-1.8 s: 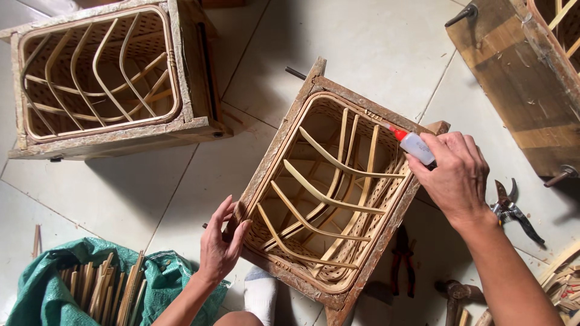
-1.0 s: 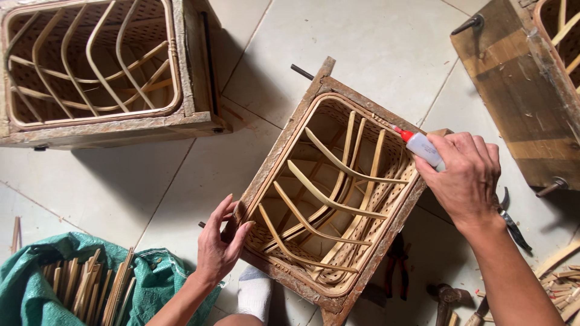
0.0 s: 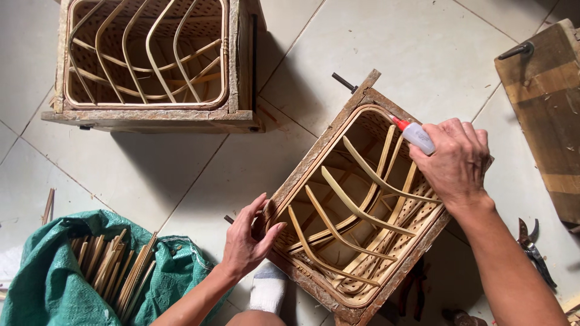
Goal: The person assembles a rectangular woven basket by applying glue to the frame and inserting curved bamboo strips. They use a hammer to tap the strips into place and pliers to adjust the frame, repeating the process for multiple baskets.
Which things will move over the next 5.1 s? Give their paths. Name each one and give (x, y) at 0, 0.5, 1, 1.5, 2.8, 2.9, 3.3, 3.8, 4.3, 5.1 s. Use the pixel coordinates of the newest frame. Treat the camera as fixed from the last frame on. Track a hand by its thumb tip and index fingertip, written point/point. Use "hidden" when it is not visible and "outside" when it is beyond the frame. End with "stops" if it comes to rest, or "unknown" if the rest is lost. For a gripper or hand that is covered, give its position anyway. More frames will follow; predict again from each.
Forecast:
woven basket in wooden mold: (359, 206) (358, 200) (360, 203) (370, 204) (367, 207) (365, 208) (363, 210) (375, 206) (373, 210) (360, 210)
glue bottle with red cap: (415, 135) (382, 115) (383, 98) (503, 190) (499, 234) (498, 222) (495, 215) (475, 261) (459, 258) (462, 193)
left hand: (281, 227)/(263, 194) (279, 221)/(260, 187) (281, 224)/(257, 186) (288, 220)/(276, 189) (283, 225)/(275, 193) (283, 225)/(275, 195) (284, 227)/(276, 196) (284, 229)/(275, 200) (284, 230)/(273, 201) (279, 225)/(267, 196)
right hand: (416, 146)/(425, 129) (389, 112)/(391, 102) (397, 89)/(390, 85) (494, 200)/(500, 184) (501, 243)/(509, 227) (510, 229)/(510, 215) (511, 215)/(503, 205) (481, 260)/(482, 246) (471, 258)/(461, 246) (454, 201)/(469, 186)

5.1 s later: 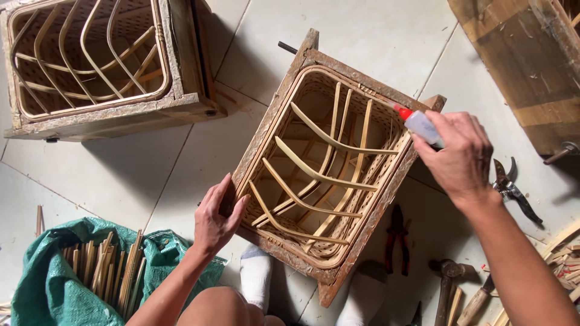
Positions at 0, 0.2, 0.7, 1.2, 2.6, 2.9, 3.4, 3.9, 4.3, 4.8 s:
woven basket in wooden mold: (324, 168) (322, 167) (319, 169) (317, 172) (327, 168) (327, 177) (336, 197) (350, 166) (359, 170) (370, 165)
woven basket in wooden mold: (95, 62) (95, 62) (95, 62) (95, 62) (95, 62) (95, 62) (95, 62) (95, 62) (80, 69) (138, 42)
glue bottle with red cap: (420, 126) (406, 119) (393, 115) (368, 101) (445, 207) (451, 204) stops
left hand: (245, 199)/(228, 173) (244, 199)/(227, 173) (242, 201)/(224, 175) (240, 202)/(221, 176) (246, 195)/(235, 172) (290, 147)/(284, 116) (352, 99)/(363, 83) (114, 133)/(108, 160) (89, 91)/(87, 134) (184, 146)/(159, 119)
right hand: (418, 137)/(428, 116) (406, 130)/(414, 110) (400, 125)/(402, 106) (373, 109)/(375, 92) (435, 207)/(450, 199) (448, 232)/(470, 222) (419, 209)/(441, 191) (380, 242)/(393, 239) (396, 236)/(397, 232) (418, 219)/(409, 224)

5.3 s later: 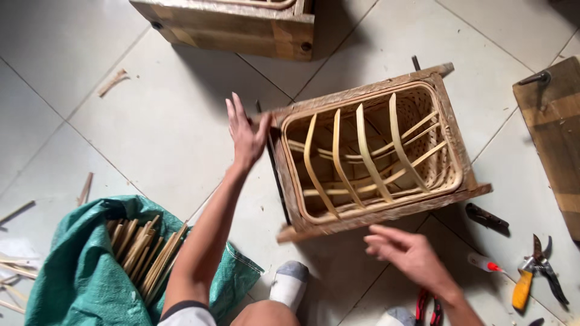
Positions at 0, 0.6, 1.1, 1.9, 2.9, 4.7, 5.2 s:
woven basket in wooden mold: (370, 152) (352, 158) (334, 162) (330, 158) (332, 151) (323, 157) (299, 156)
ball-peen hammer: outside outside outside outside (385, 226) hidden hidden
left hand: (263, 120)/(232, 100) (281, 174)/(270, 141) (257, 151)/(255, 121) (366, 279)/(360, 248) (329, 265)/(318, 245) (298, 239)/(285, 222) (385, 245)/(401, 203)
right hand: (391, 239)/(386, 226) (435, 228)/(434, 237) (393, 281)/(393, 282) outside (398, 242)/(399, 231) unknown

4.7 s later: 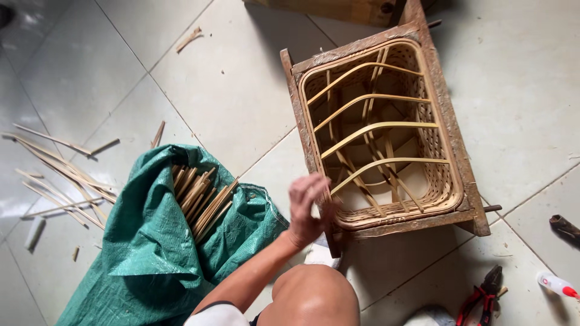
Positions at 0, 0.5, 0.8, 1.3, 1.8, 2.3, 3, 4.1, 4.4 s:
woven basket in wooden mold: (381, 136) (354, 133) (349, 143) (353, 145) (371, 148) (403, 164) (421, 157) (402, 169) (378, 175)
red-handled pliers: (482, 297) (482, 297) (482, 297) outside (516, 308) (437, 93) (395, 62) (576, 292) (550, 284)
left hand: (346, 206)/(335, 183) (441, 230)/(467, 188) (458, 229)/(433, 192) (363, 52)/(359, 50) (355, 57)/(339, 56) (363, 78)/(354, 79) (364, 68)/(370, 65) (364, 84)/(364, 66) (344, 95)/(351, 72)

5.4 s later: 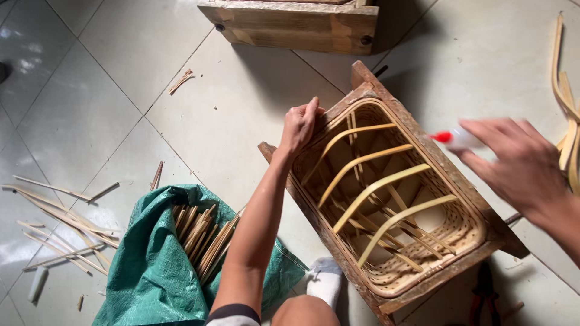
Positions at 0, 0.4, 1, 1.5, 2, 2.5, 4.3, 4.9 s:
woven basket in wooden mold: (388, 195) (380, 186) (377, 185) (372, 182) (370, 183) (373, 192) (238, 80) (249, 85)
glue bottle with red cap: (460, 138) (392, 86) (382, 80) (375, 81) (350, 85) (533, 158) hidden hidden
bunch of curved bamboo strips: (567, 118) (567, 118) (567, 118) (567, 118) (567, 118) (567, 118) (567, 118) (563, 155)
left hand: (316, 99)/(324, 113) (314, 97)/(323, 113) (314, 97)/(319, 125) (313, 97)/(311, 126) (313, 98)/(312, 127) (308, 107)/(313, 110) (269, 157)/(257, 132) (263, 159)/(261, 134)
right hand: (464, 160)/(471, 130) (408, 96)/(408, 80) (402, 85)/(406, 75) (401, 85)/(407, 75) (384, 77)/(380, 73) (502, 171)/(522, 159) (488, 143)/(515, 138) (516, 157)/(557, 152)

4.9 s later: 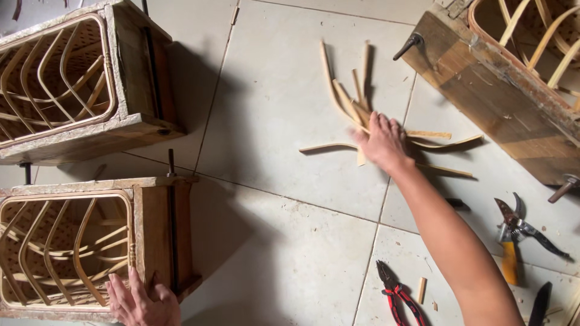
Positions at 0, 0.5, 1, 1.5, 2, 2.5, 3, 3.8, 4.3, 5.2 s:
woven basket in wooden mold: (77, 249) (88, 266) stops
woven basket in wooden mold: (521, 63) (521, 63) (521, 63) (515, 105) (428, 115) (341, 157) (355, 191) (363, 202) (355, 199) (350, 197)
ball-peen hammer: outside outside outside outside outside outside outside outside (479, 324) (458, 191)
bunch of curved bamboo strips: (370, 118) (333, 172) (480, 214) hidden hidden hidden hidden hidden hidden hidden
single curved bamboo strip: hidden (425, 195) (391, 219) (391, 219) (393, 220) (472, 280) hidden hidden hidden hidden
left hand: (154, 285)/(132, 270) (176, 251)/(129, 236) (408, 127)/(405, 81) (456, 138)/(456, 89) (389, 180)/(375, 159) (365, 227)/(353, 228) (268, 215)/(245, 197) (319, 295)/(323, 272) (315, 299)/(339, 285) (287, 215)/(279, 195)
right hand: (350, 134)/(376, 109) (332, 185)/(340, 166) (475, 259)/(486, 240) outside (354, 251)/(349, 226) (483, 313)/(474, 287) (380, 294)/(391, 250) outside (468, 325)/(465, 311) (444, 157)/(446, 174)

